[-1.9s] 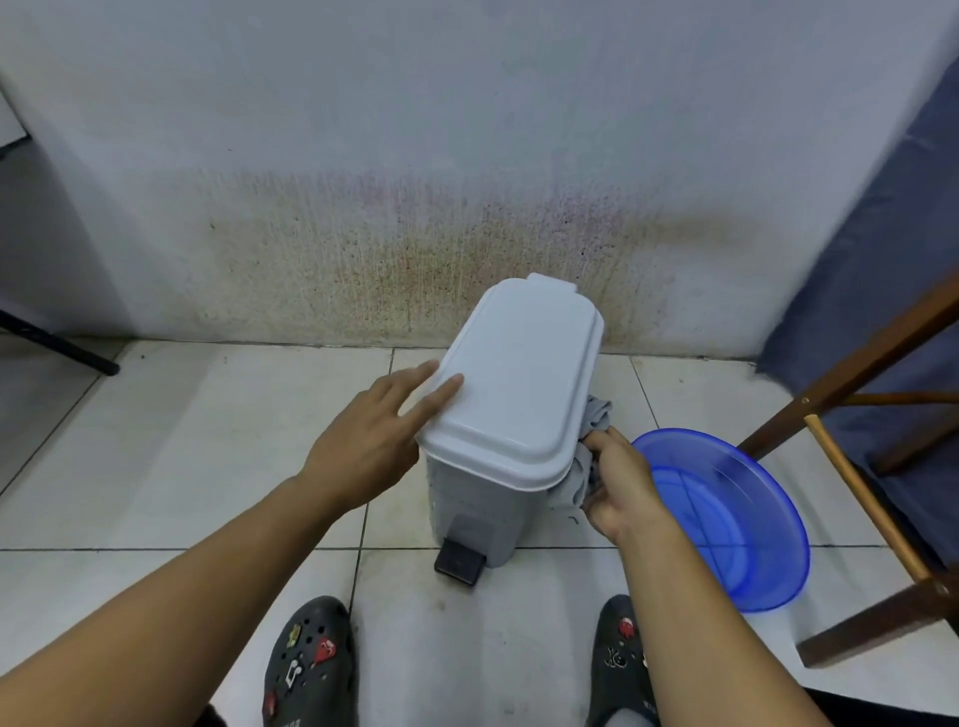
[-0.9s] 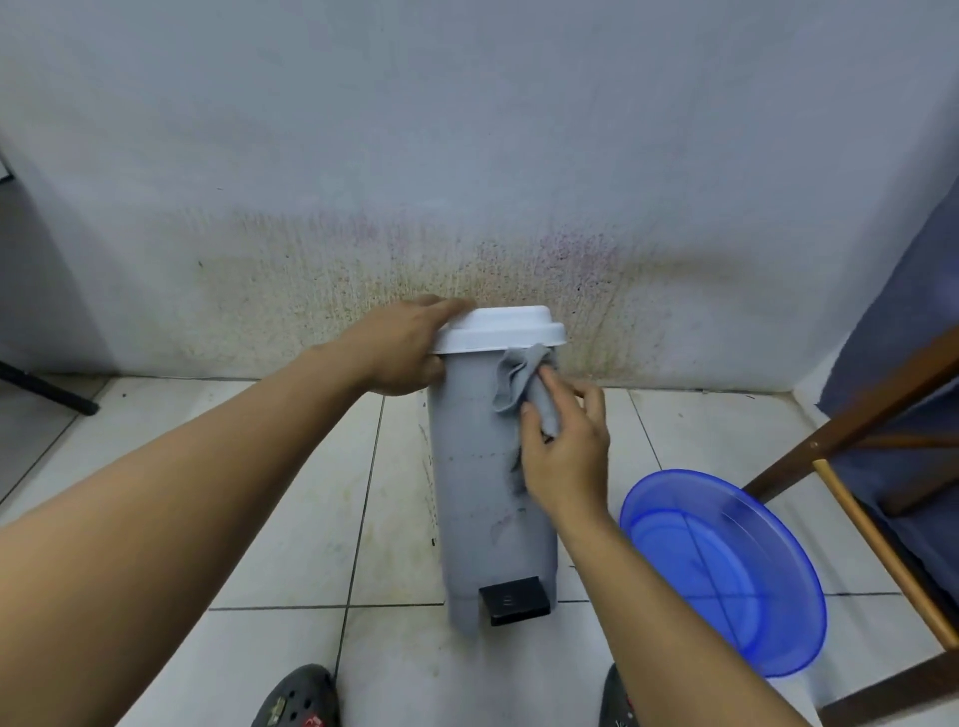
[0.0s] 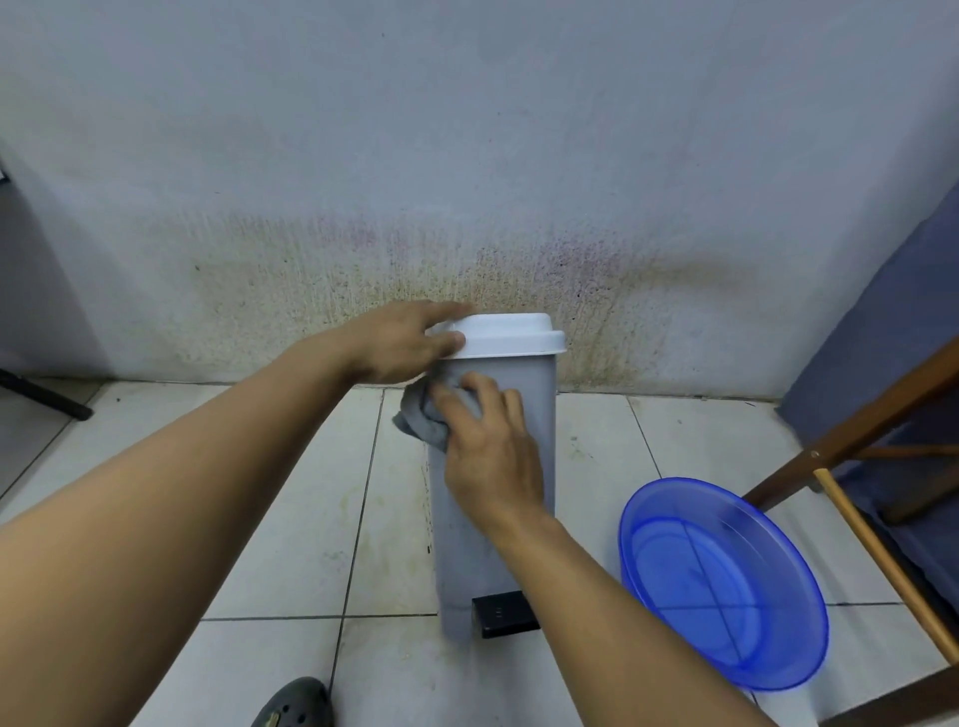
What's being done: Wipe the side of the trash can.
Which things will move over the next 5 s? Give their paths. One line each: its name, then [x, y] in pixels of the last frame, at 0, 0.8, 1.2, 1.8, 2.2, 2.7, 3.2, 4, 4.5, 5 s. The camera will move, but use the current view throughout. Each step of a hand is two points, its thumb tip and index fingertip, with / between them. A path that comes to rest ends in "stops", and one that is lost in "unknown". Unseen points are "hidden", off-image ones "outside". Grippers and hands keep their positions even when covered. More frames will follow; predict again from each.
gray pedal trash can with white lid: [496, 457] [492, 464] [482, 471] [488, 448] [486, 460] [490, 447] [487, 453] [488, 463] [489, 444] [489, 438]
gray cleaning cloth: [424, 412] [571, 371] [479, 404] [425, 520] [478, 428] [490, 548] [437, 594] [493, 448] [496, 575] [413, 555]
left hand: [457, 332]/[469, 302] [453, 335]/[472, 307] [491, 343]/[484, 313] [496, 336]/[482, 300] [495, 334]/[485, 303] [488, 332]/[481, 301] [489, 338]/[481, 305] [487, 342]/[481, 303] [483, 334]/[477, 297] [480, 331]/[478, 294]
right hand: [457, 429]/[436, 387] [599, 387]/[575, 348] [506, 428]/[482, 384] [459, 552]/[434, 511] [509, 435]/[484, 406] [523, 577]/[493, 553] [462, 611]/[451, 615] [527, 466]/[502, 433] [442, 632]/[433, 634] [445, 563]/[424, 551]

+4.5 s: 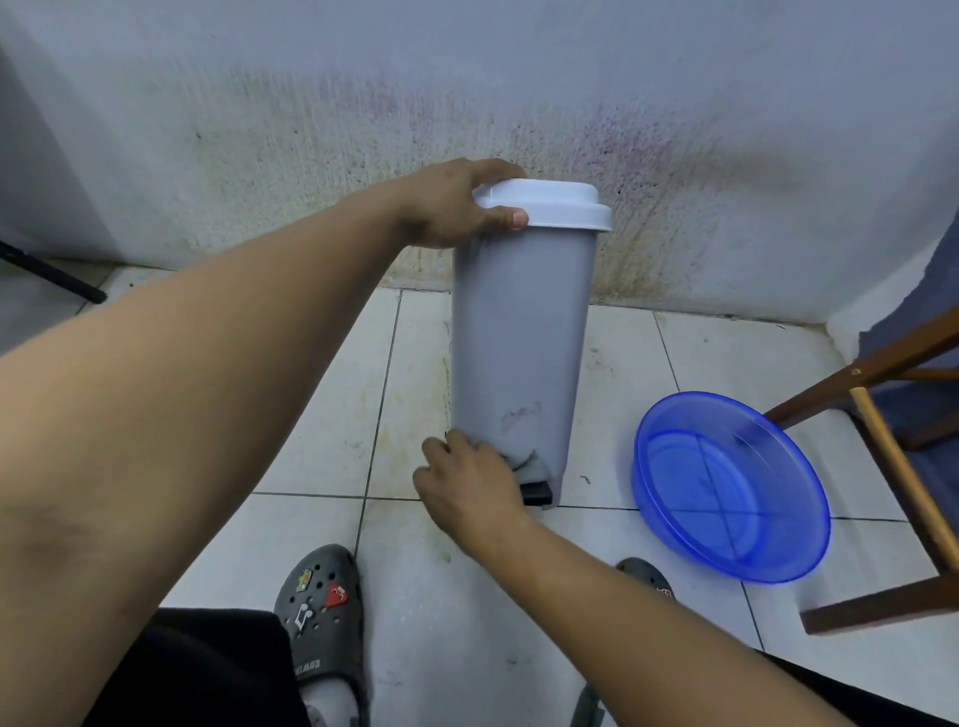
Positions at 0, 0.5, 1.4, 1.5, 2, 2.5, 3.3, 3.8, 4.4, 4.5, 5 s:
gray cleaning cloth: [518, 465] [438, 440] [549, 475] [549, 488] [476, 480] [556, 476] [549, 481] [569, 490] [551, 493] [484, 486] [491, 479]
left hand: [524, 212]/[518, 171] [521, 209]/[519, 168] [523, 213]/[524, 174] [524, 218]/[525, 176] [537, 226]/[519, 179] [536, 216]/[520, 171] [541, 217]/[521, 173] [538, 217]/[519, 172] [529, 217]/[515, 175] stops
right hand: [464, 512]/[456, 513] [470, 450]/[450, 437] [569, 492]/[559, 444] [572, 503]/[560, 455] [514, 479]/[493, 471] [578, 495]/[545, 460] [554, 492]/[555, 461] [566, 498]/[570, 469] [472, 502]/[468, 489] [480, 487]/[478, 486] [498, 468]/[489, 473]

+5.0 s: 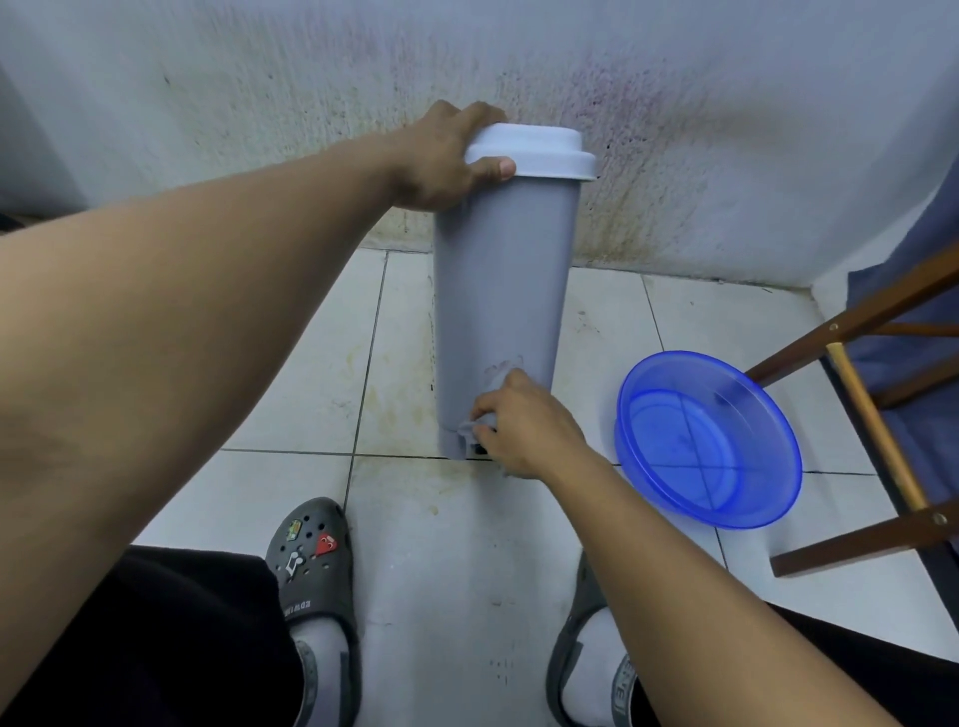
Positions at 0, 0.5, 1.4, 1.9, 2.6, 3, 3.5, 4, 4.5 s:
gray pedal trash can with white lid: [503, 285] [504, 281] [500, 283] [502, 281] [497, 301] [512, 280] [514, 313] [508, 316] [499, 310]
gray cleaning cloth: [474, 429] [506, 382] [482, 482] [490, 497] [584, 256] [492, 252] [541, 382] [547, 413] [596, 385]
left hand: [512, 163]/[496, 121] [516, 157]/[496, 117] [516, 161]/[498, 119] [521, 159]/[501, 117] [517, 165]/[505, 138] [519, 194]/[507, 145] [511, 309]/[514, 246] [489, 379]/[501, 286] [574, 393]/[546, 312]
right hand: [480, 418]/[472, 423] [487, 429]/[475, 423] [492, 467]/[487, 463] [504, 464]/[510, 490] [581, 248]/[588, 244] [478, 239]/[486, 219] [597, 335]/[598, 340] [601, 355]/[589, 362] [630, 314]/[631, 341]

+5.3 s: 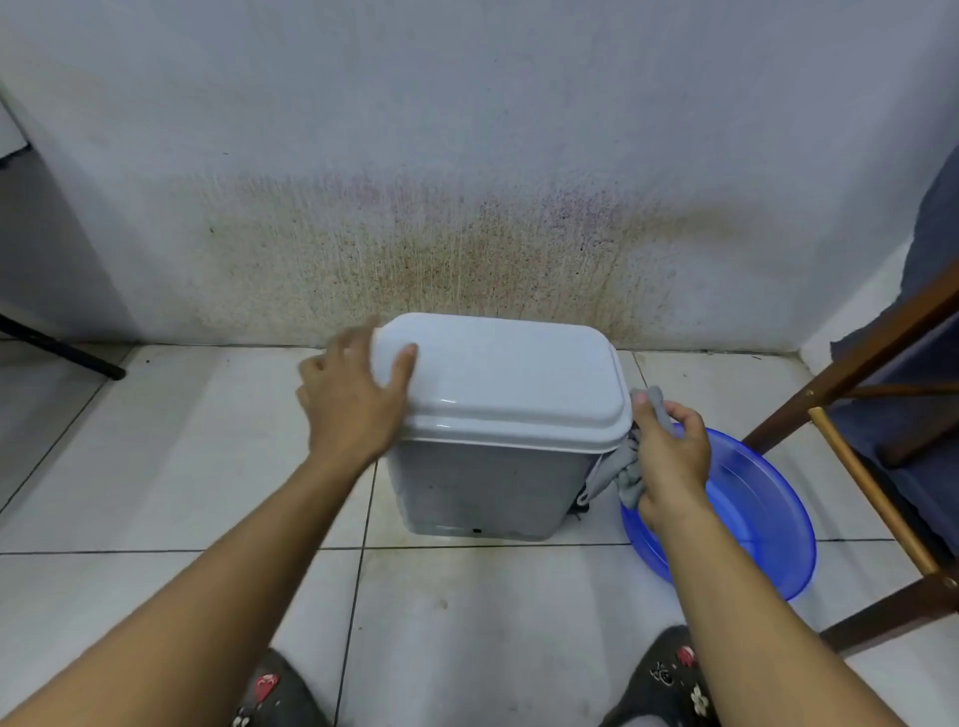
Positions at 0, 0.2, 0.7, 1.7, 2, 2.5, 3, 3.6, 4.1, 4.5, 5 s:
gray pedal trash can with white lid: [494, 424] [489, 425] [481, 429] [493, 415] [491, 413] [493, 408] [486, 406] stops
gray cleaning cloth: [623, 459] [627, 464] [606, 402] [428, 382] [462, 390] [465, 393] [459, 522] [479, 538] [558, 525] [560, 481] [529, 376]
left hand: [412, 349]/[378, 320] [374, 351]/[360, 342] [384, 306]/[370, 339] [391, 291]/[377, 319] [390, 288]/[379, 314] [390, 289]/[382, 312] [389, 290]/[384, 307] [388, 285]/[381, 306] stops
right hand: [641, 391]/[652, 409] [631, 390]/[634, 396] [628, 356]/[616, 368] [426, 407]/[418, 365] [415, 410]/[394, 369] [420, 397]/[403, 366] [418, 551]/[403, 525] [454, 576]/[424, 540] [561, 527]/[579, 516] [577, 469]/[588, 459] [550, 394]/[535, 367]

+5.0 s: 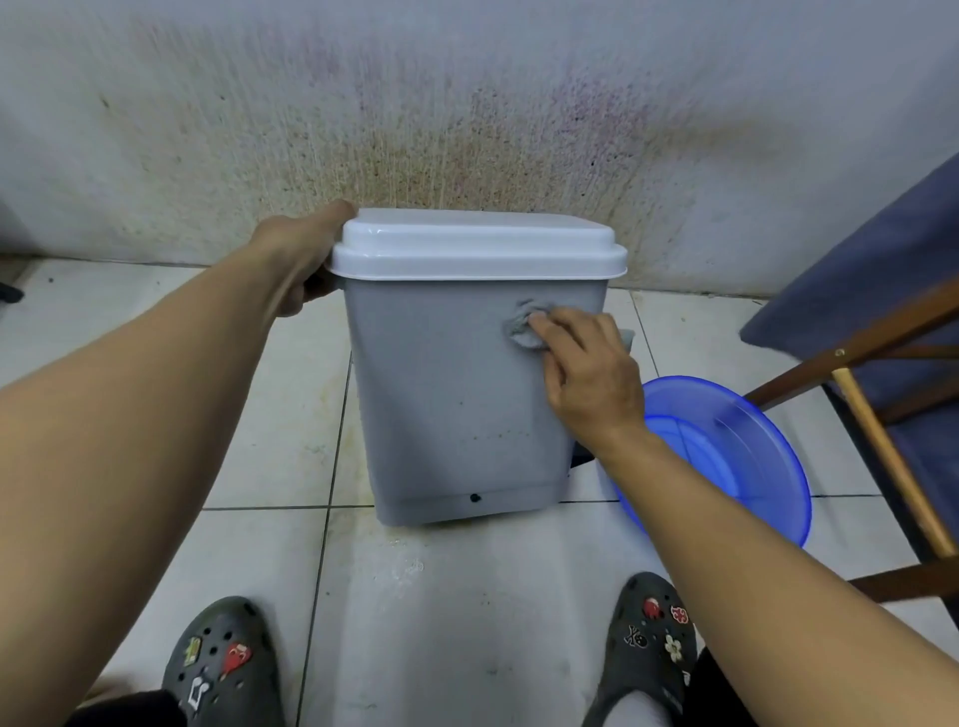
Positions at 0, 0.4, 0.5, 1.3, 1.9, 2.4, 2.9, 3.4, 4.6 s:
gray pedal trash can with white lid: [474, 364] [474, 360] [475, 360] [479, 359] [487, 364] [494, 359] [490, 360] [485, 370] [483, 367]
gray cleaning cloth: [532, 325] [507, 476] [508, 469] [455, 441] [518, 332] [452, 365] [490, 494] [544, 436] [566, 354]
right hand: [557, 348]/[541, 314] [533, 503]/[509, 478] [534, 487]/[514, 463] [480, 454]/[449, 433] [535, 331]/[531, 297] [381, 372]/[368, 361] [460, 529]/[447, 525] [565, 456]/[545, 428] [588, 335]/[598, 306]

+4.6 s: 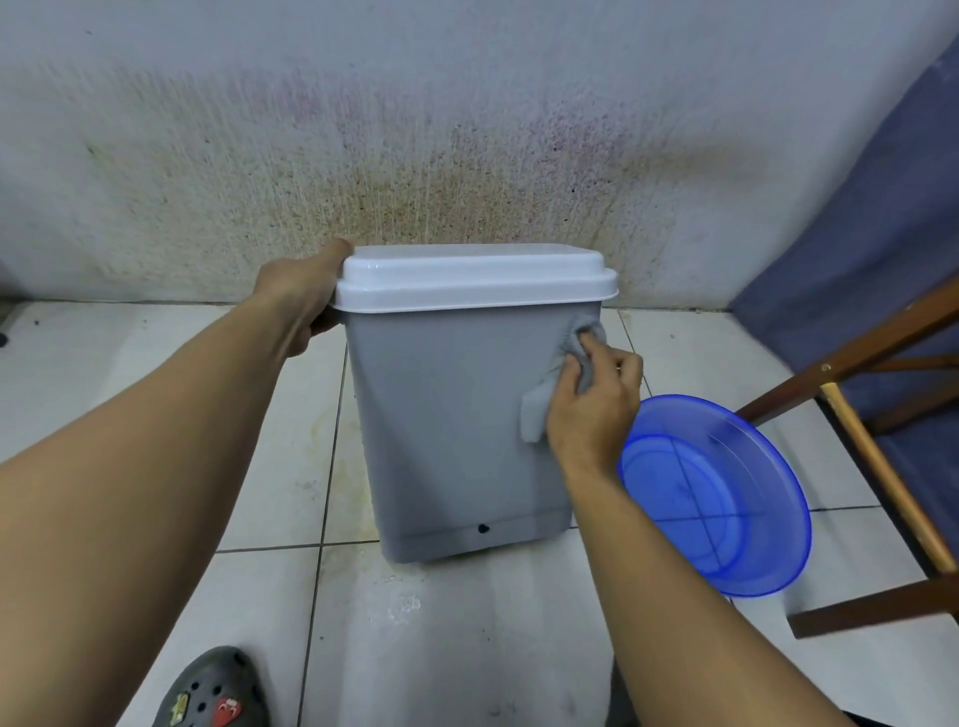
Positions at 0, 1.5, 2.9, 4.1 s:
gray cleaning cloth: [554, 382] [555, 520] [447, 409] [565, 505]
right hand: [575, 362]/[583, 333] [557, 521]/[594, 493] [385, 417]/[364, 396] [580, 504]/[571, 484]

